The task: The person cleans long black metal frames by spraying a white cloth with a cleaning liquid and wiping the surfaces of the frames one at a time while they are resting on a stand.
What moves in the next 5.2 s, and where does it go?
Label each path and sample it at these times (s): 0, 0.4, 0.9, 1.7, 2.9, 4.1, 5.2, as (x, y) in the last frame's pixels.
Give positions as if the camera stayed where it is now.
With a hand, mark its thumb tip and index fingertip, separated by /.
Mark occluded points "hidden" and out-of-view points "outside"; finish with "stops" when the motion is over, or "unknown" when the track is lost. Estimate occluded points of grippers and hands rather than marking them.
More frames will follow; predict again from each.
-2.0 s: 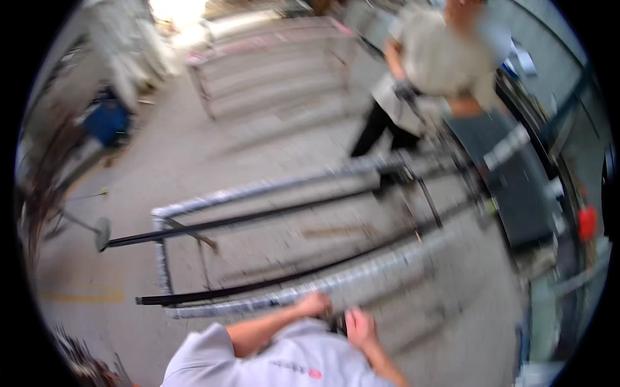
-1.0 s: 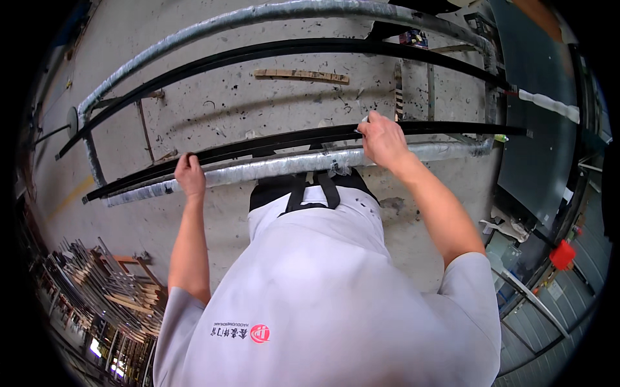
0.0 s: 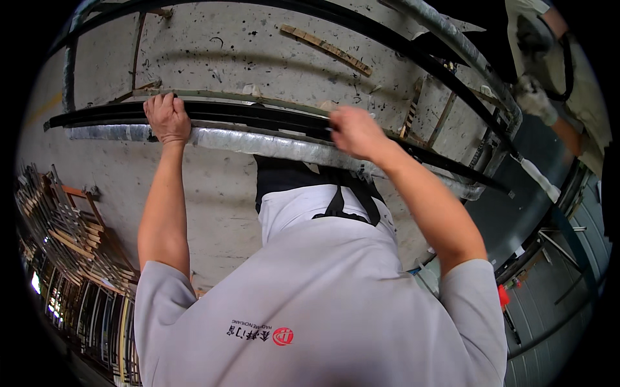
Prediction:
long black metal frame: (281, 120) (252, 114) (230, 112) (208, 114) (224, 111) (217, 113) (277, 119)
right hand: (342, 135)/(343, 128) (316, 123)/(319, 119) (281, 115)/(285, 111) (304, 124)/(313, 121) (269, 114)/(274, 109) (270, 117)/(274, 111) (394, 151)/(398, 147)

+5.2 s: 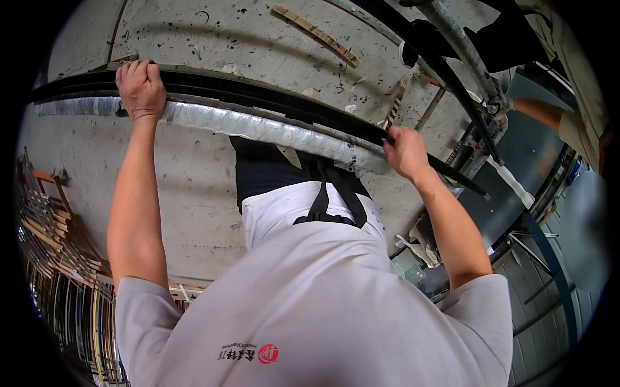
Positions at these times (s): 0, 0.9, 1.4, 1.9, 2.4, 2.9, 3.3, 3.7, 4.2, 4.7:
long black metal frame: (266, 99) (222, 87) (188, 81) (171, 83) (171, 86) (161, 80) (140, 81) (101, 87) (300, 70) (300, 70)
small folded white cloth: hidden (272, 98) hidden hidden hidden hidden hidden (142, 85) hidden hidden
left hand: (152, 63)/(150, 61) (156, 63)/(155, 62) (161, 65)/(161, 60) (71, 70)/(70, 63) (74, 74)/(74, 74) (74, 73)/(74, 78) (74, 73)/(75, 75) (76, 80)/(77, 67) unknown
right hand: (387, 144)/(392, 140) (282, 104)/(290, 99) (224, 86)/(231, 81) (199, 86)/(205, 81) (291, 109)/(299, 108) (160, 83)/(169, 81) (145, 84)/(154, 82) (139, 86)/(148, 88) (40, 102)/(46, 96) unknown

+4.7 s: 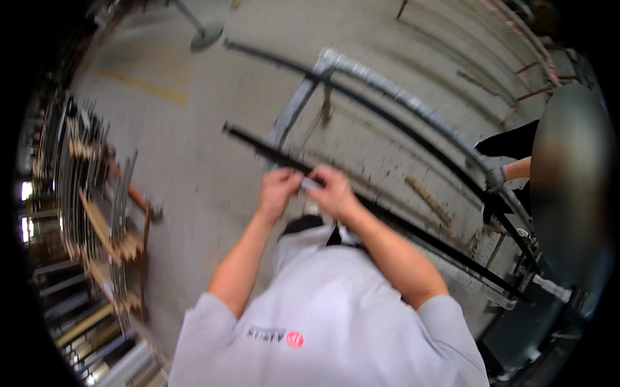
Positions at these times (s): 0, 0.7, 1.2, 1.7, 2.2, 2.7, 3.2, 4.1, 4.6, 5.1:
small folded white cloth: (309, 183) (344, 192) (368, 200) (343, 187) (333, 189) (340, 208) (350, 215) (350, 202) (353, 210) (352, 217)
left hand: (298, 177)/(299, 185) (325, 177)/(325, 185) (351, 145)/(344, 154) (340, 129)/(342, 131) (340, 173)/(332, 182) (340, 201)/(335, 205) (348, 208)/(346, 215) (347, 200)/(344, 200) (350, 205)/(340, 210) (348, 212)/(339, 218)
right hand: (309, 188)/(310, 183) (355, 202)/(356, 195) (371, 205)/(368, 204) (345, 194)/(345, 195) (338, 196)/(337, 195) (344, 211)/(344, 212) (353, 220)/(354, 219) (352, 208)/(351, 207) (356, 216)/(355, 212) (357, 227)/(356, 225)

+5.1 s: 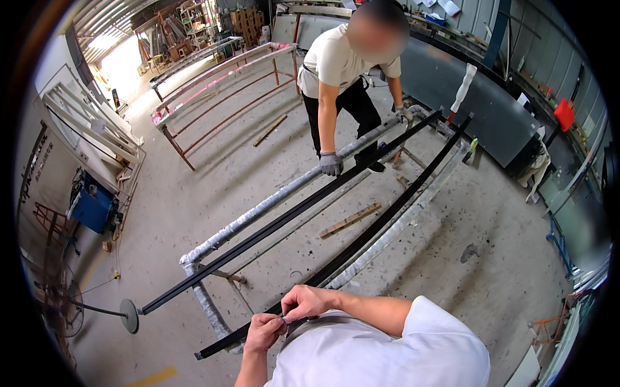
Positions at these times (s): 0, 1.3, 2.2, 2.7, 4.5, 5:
long black metal frame: (370, 233) (370, 233) (270, 300) (241, 315) (231, 319) (234, 316)
small folded white cloth: (284, 318) (288, 308) (288, 302) (287, 303) (256, 329) (246, 333)
left hand: (280, 319)/(283, 326) (256, 346)/(261, 344) (212, 358)/(215, 343) (206, 356)/(208, 344) stops
right hand: (289, 319)/(290, 319) (292, 307)/(291, 304) (291, 300)/(289, 298) (289, 302)/(290, 299) (260, 326)/(263, 325) (252, 331)/(256, 330)

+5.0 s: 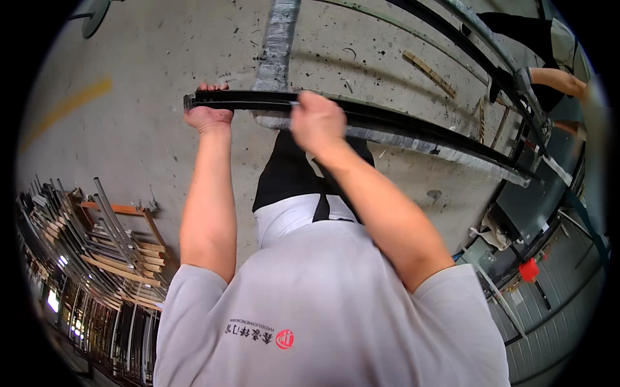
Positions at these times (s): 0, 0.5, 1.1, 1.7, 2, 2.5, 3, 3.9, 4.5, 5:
long black metal frame: (387, 115) (397, 123) (431, 130) (431, 130) (405, 122) (416, 129) (395, 126) (460, 104) stops
small folded white cloth: (294, 104) (329, 110) (390, 121) (399, 123) hidden hidden hidden (213, 89) (260, 170) (332, 215)
left hand: (189, 96)/(202, 88) (188, 97)/(202, 90) (171, 106)/(185, 97) (185, 79)/(192, 87) (200, 80)/(204, 87) (207, 82)/(213, 88) (204, 79)/(209, 85) (191, 62)/(202, 63) (251, 146)/(247, 147) (329, 191)/(324, 192)
right hand: (309, 108)/(315, 110) (339, 113)/(344, 116) (392, 124)/(395, 128) (404, 127)/(404, 124) (347, 115)/(344, 109) (356, 116)/(354, 110) (319, 109)/(321, 107) (216, 95)/(224, 97) (255, 179)/(264, 175) (331, 227)/(338, 224)

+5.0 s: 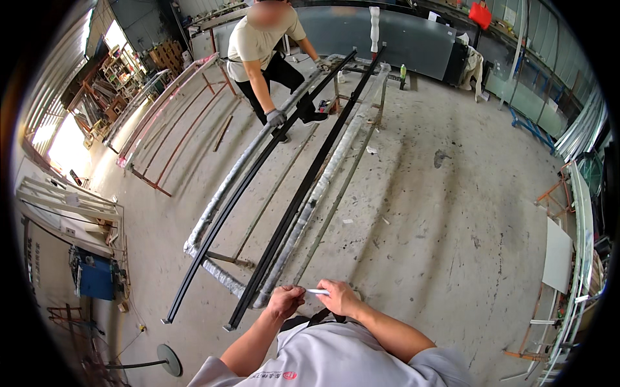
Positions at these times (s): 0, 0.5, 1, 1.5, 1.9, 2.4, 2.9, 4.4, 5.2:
small folded white cloth: (317, 291) (366, 252) (417, 178) (407, 132) (400, 107) hidden hidden (391, 73) (382, 61)
left hand: (300, 287)/(302, 291) (354, 248)/(351, 248) (405, 177)/(401, 178) (400, 135)/(397, 135) (396, 111)/(392, 109) (394, 87)/(393, 91) (374, 79)/(375, 83) (391, 72)/(393, 76) (382, 59)/(385, 62)
right hand: (318, 295)/(320, 289) (365, 253)/(370, 249) (412, 181)/(415, 180) (403, 131)/(405, 132) (398, 107)/(400, 108) (401, 89)/(401, 89) (384, 78)/(384, 79) (391, 72)/(392, 74) (383, 62)/(383, 63)

